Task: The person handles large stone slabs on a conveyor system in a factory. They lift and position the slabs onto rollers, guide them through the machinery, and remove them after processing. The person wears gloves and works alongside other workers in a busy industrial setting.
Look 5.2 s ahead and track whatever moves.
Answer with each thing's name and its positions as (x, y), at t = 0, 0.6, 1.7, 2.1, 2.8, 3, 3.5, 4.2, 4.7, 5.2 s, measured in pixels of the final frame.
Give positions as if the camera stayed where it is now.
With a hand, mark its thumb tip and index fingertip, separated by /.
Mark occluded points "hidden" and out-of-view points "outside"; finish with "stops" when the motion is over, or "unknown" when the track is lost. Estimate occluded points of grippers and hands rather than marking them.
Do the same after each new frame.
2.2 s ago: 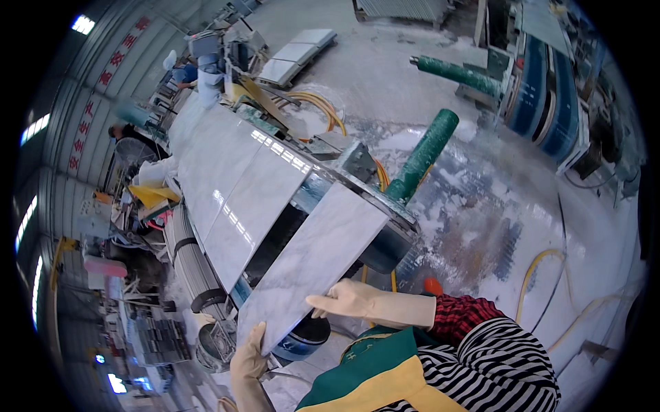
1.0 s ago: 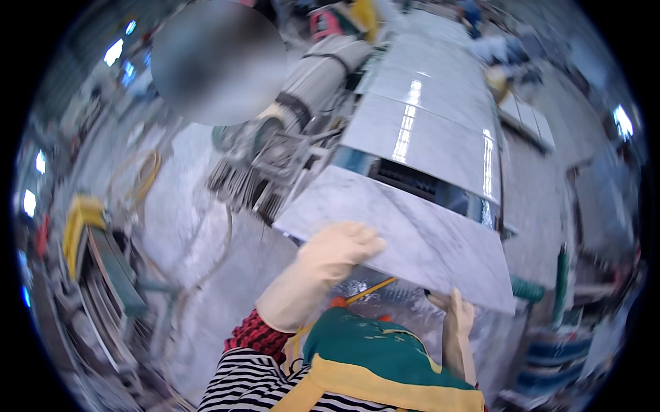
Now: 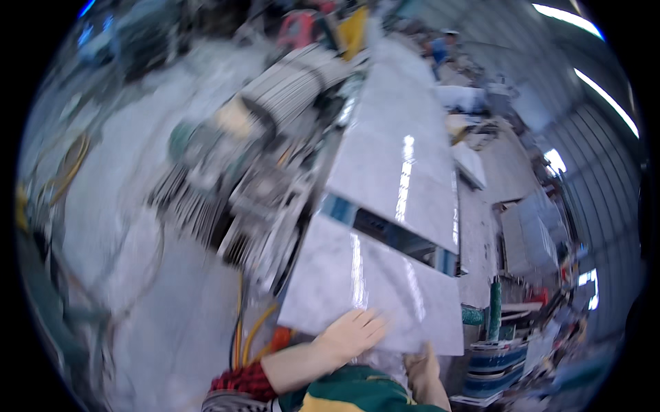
white marble slab with grey veins: (373, 291) (382, 299) (492, 341) (486, 377) (488, 381) (494, 379) (498, 374) (510, 371) (514, 368) (520, 367)
left hand: (368, 343)/(385, 328) (361, 263)/(359, 250) (466, 304)/(452, 304) (472, 345)/(458, 343) (469, 350)/(452, 347) (474, 351)/(460, 349) (491, 350)/(483, 348) (474, 377)/(481, 377) (478, 372)/(485, 374) (483, 371)/(489, 373)
right hand: (430, 342)/(418, 353) (372, 345)/(361, 348) (464, 360)/(460, 355) (482, 389)/(473, 389) (440, 409)/(430, 406) (449, 410)/(438, 409) (457, 405)/(447, 405) (465, 402)/(453, 403) (476, 398)/(471, 401) (483, 378)/(487, 378)

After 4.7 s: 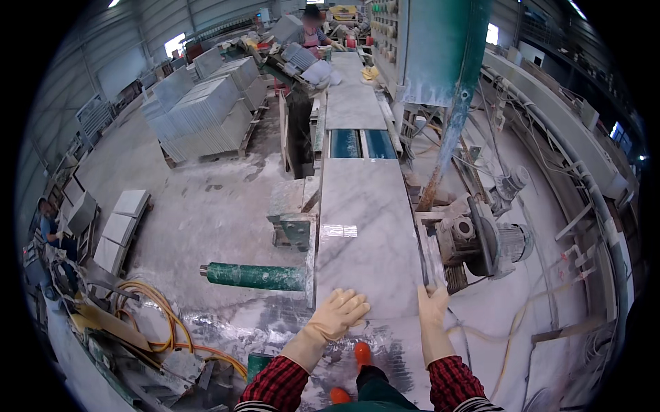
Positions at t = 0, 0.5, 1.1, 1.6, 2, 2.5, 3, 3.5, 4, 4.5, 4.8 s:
white marble slab with grey veins: (366, 232) (368, 210) (366, 176) (359, 171) stops
left hand: (362, 322)/(369, 306) (363, 297)/(369, 282) (364, 246)/(370, 231) (362, 240)/(368, 227) (320, 303)/(322, 291) outside outside outside outside unknown
right hand: (419, 287)/(425, 285) (378, 295)/(382, 274) (380, 246)/(380, 226) (377, 238)/(376, 218) (388, 257)/(389, 242) (398, 333)/(404, 327) (341, 344)/(340, 335) (368, 404)/(367, 396) outside/(365, 406) outside outside

